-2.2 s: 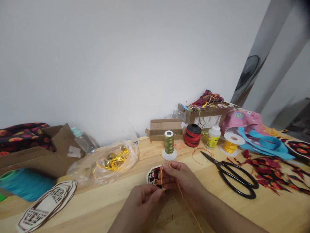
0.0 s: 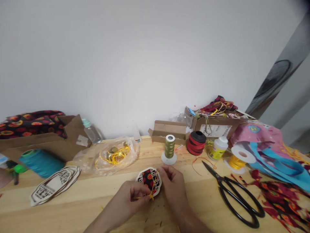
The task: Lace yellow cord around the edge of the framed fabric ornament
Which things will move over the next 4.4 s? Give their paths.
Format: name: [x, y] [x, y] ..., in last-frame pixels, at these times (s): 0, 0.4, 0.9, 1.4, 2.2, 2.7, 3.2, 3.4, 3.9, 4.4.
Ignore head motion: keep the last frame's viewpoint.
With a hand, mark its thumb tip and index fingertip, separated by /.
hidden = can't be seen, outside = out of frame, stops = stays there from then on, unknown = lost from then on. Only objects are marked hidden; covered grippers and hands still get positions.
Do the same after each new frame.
yellow cord: [155, 180] [155, 183] [155, 185] [152, 187] [150, 189] [162, 179] [140, 185] [140, 189] stops
left hand: [151, 197]/[152, 200] [149, 200]/[152, 206] [150, 198]/[156, 209] [147, 197]/[149, 210] [140, 192]/[144, 199] [145, 189]/[148, 197] [140, 190]/[145, 193] [139, 189]/[141, 199] [139, 189]/[146, 192] [138, 186]/[142, 179]
right hand: [159, 168]/[157, 173] [159, 169]/[157, 176] [157, 167]/[157, 176] [154, 168]/[154, 173] [150, 183]/[152, 195] [167, 174]/[162, 181] [139, 194]/[139, 179] [141, 198]/[136, 184] [145, 193]/[140, 196] [146, 191]/[140, 194]

